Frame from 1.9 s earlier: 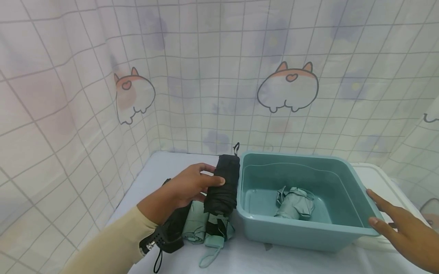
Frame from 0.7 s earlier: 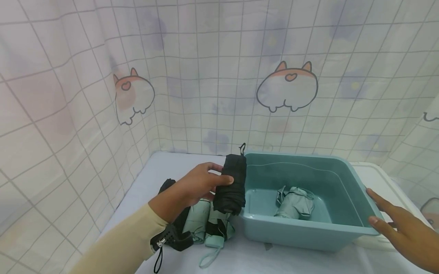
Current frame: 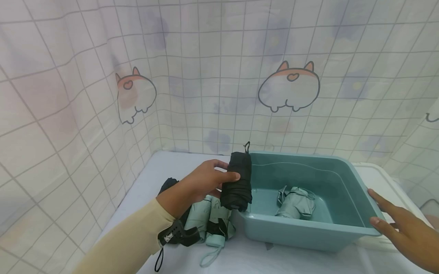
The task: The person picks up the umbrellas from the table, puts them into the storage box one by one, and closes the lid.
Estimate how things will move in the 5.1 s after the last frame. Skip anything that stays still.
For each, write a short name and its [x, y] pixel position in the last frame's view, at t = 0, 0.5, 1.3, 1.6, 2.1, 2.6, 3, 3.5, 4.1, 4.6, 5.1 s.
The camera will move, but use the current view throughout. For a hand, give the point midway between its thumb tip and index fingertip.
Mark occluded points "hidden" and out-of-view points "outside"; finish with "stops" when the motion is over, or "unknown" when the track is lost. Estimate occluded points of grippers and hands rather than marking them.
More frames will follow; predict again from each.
black tightly rolled umbrella: [237, 181] [241, 182] [250, 184] [267, 202] stops
left hand: [234, 171] [238, 170] [239, 170] [237, 171] [226, 172] [214, 175] [207, 178] [197, 178] [179, 179] [166, 179] [162, 182]

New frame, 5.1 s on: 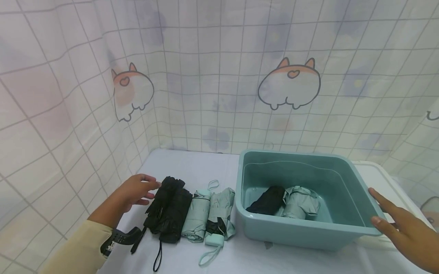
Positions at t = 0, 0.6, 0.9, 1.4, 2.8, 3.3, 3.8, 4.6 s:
black folded umbrella with ruffled tip: [160, 203] [160, 203] [160, 203] [160, 203] [161, 203] [160, 202] [158, 200] [163, 194]
left hand: [160, 181] [157, 186] [158, 189] [161, 192] [163, 196] [161, 196] [158, 193] [162, 184]

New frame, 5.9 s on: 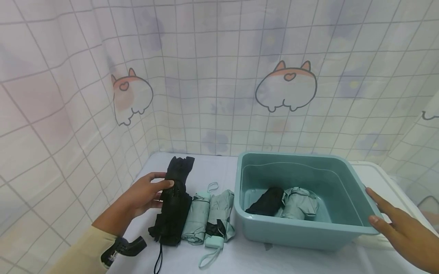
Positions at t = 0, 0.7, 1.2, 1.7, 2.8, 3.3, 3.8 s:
black folded umbrella with ruffled tip: [175, 186] [183, 183] [188, 181] [194, 178] [207, 177] [212, 178] [220, 178]
left hand: [172, 177] [180, 174] [184, 172] [189, 171] [201, 169] [206, 170] [215, 170]

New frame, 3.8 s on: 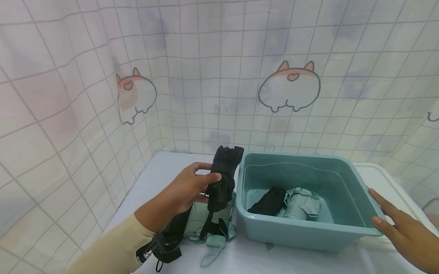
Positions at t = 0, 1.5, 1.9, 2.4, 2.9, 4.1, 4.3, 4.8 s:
black folded umbrella with ruffled tip: [223, 177] [240, 179] [242, 179] [256, 197] stops
left hand: [217, 169] [232, 171] [234, 170] [234, 171] [227, 175] [200, 183] [196, 183] [184, 188]

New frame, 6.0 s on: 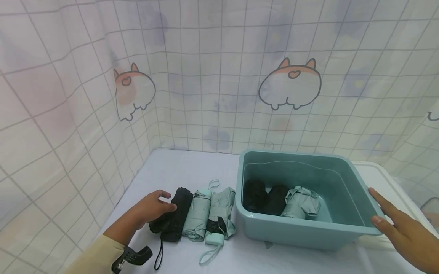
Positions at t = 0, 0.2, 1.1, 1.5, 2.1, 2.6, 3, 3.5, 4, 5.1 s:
black loosely folded umbrella with wrist strap: [175, 215] [175, 215] [176, 215] [175, 216] [175, 216] [173, 211] [173, 207] [180, 200] [186, 196] [195, 187]
left hand: [175, 199] [176, 200] [179, 202] [178, 202] [179, 201] [176, 196] [175, 191] [176, 184] [181, 179] [190, 167]

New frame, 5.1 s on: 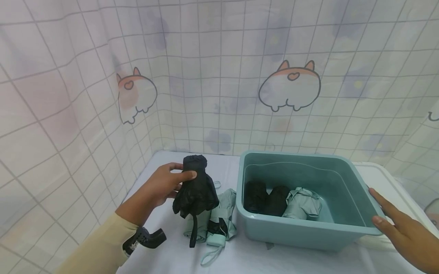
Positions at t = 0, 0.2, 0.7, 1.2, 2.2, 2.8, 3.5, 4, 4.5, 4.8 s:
black loosely folded umbrella with wrist strap: [195, 186] [197, 185] [204, 183] [210, 180] [225, 177] [234, 175] [249, 176] [255, 178] [264, 180] [268, 181]
left hand: [191, 168] [192, 167] [200, 164] [205, 163] [219, 158] [229, 156] [241, 154] [248, 156] [258, 158] [262, 158]

